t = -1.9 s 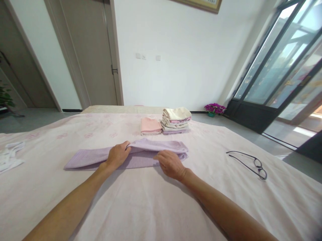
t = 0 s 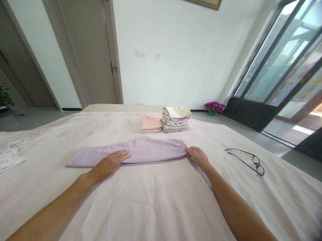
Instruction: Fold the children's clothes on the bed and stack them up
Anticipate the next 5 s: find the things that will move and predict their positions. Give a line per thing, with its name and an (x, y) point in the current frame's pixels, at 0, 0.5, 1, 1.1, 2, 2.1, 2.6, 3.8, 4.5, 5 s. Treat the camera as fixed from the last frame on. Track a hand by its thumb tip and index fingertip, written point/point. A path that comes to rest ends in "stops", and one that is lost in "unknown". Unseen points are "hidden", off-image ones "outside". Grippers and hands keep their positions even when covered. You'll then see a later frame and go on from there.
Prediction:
lilac children's pants: (136, 152) (135, 152) (135, 151) (136, 151) (136, 152) (136, 152) (136, 152) (143, 155) (151, 146) (156, 147)
left hand: (121, 161)/(131, 156) (120, 165)/(128, 158) (93, 156)/(97, 149) (91, 155)/(96, 150) (109, 171)/(119, 161) (105, 167)/(113, 160) (84, 152)/(76, 150) (120, 136)/(118, 134) (131, 157)/(130, 144) (134, 159)/(136, 146)
right hand: (187, 149)/(188, 155) (173, 158)/(171, 154) (167, 160)/(165, 163) (167, 161)/(165, 164) (176, 152)/(173, 143) (177, 154)/(174, 145) (152, 161)/(148, 149) (123, 131)/(119, 136) (158, 128)/(159, 128) (170, 135)/(170, 132)

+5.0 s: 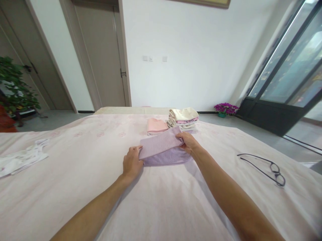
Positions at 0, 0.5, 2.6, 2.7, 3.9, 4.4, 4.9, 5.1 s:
lilac children's pants: (162, 149) (163, 151) (152, 155) (152, 155) (148, 154) (148, 153) (158, 156) (159, 155)
left hand: (140, 160)/(142, 147) (139, 162)/(142, 153) (129, 150)/(128, 144) (132, 149)/(133, 140) (124, 150)/(123, 148) (128, 154)/(127, 155) unknown
right hand: (176, 137)/(176, 135) (182, 146)/(180, 146) unknown

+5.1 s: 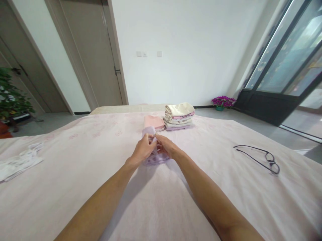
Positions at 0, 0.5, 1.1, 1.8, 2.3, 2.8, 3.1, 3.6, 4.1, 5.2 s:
lilac children's pants: (155, 152) (159, 149) (163, 146) (156, 144) (150, 111) (152, 118) stops
white cartoon-print children's pants: (18, 163) (18, 163) (18, 163) (18, 163) (18, 163) (18, 163) (18, 163) (18, 163) (18, 163) outside
left hand: (155, 142)/(154, 139) (157, 144)/(156, 137) (167, 151)/(163, 141) (120, 150)/(118, 141) (122, 150)/(122, 143) (123, 150)/(123, 142) (123, 150)/(124, 143) (124, 151)/(126, 145) (121, 149)/(125, 144) (33, 136)/(28, 135)
right hand: (154, 135)/(150, 140) (160, 144)/(162, 139) (163, 146)/(171, 146) (162, 137)/(164, 132) (153, 109)/(156, 110) (156, 116)/(159, 115) (153, 110)/(156, 107) (150, 120)/(152, 117) (155, 117)/(157, 114) (159, 151)/(158, 145)

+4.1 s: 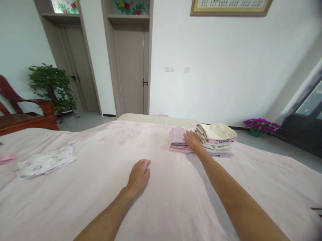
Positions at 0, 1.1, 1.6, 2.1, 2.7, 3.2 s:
white cartoon-print children's pants: (46, 162) (38, 158) (122, 216) (127, 199) (163, 195) (168, 201)
left hand: (146, 168)/(149, 162) (76, 140)/(72, 137) (137, 206)/(145, 198) (91, 175)/(88, 169) (105, 173)/(108, 169) (100, 185)/(105, 173)
right hand: (185, 136)/(186, 132) (191, 182)/(187, 173) (179, 191)/(171, 196) (168, 193)/(165, 172) (230, 174)/(225, 166) (240, 214)/(220, 201)

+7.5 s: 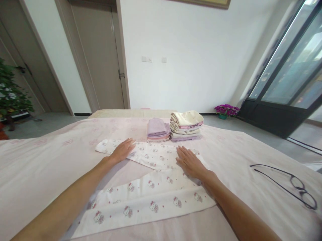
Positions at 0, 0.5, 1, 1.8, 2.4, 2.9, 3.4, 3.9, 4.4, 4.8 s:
white cartoon-print children's pants: (159, 179) (159, 179) (156, 182) (156, 191) (156, 191) (156, 191) (156, 192) (156, 191) (157, 186) (157, 186)
left hand: (132, 146)/(134, 141) (110, 149)/(109, 142) (86, 181)/(82, 184) unknown
right hand: (180, 159)/(178, 150) (183, 160)/(181, 150) (192, 204)/(191, 204) (204, 212)/(197, 214) (182, 195)/(177, 175) (189, 192)/(185, 172) outside outside (183, 202)/(177, 181) (197, 193)/(190, 177)

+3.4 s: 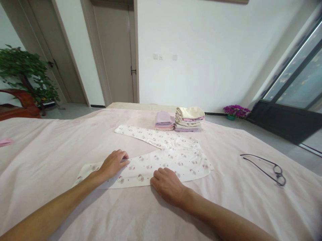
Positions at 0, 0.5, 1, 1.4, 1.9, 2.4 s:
left hand: (129, 160)/(128, 160) (129, 162)/(130, 155) (113, 182)/(124, 165) (94, 171)/(101, 157) (114, 132)/(114, 131) unknown
right hand: (155, 183)/(157, 186) (156, 182)/(154, 183) (180, 168)/(176, 156) (191, 165)/(187, 155) (198, 143)/(200, 141) (197, 146)/(199, 146)

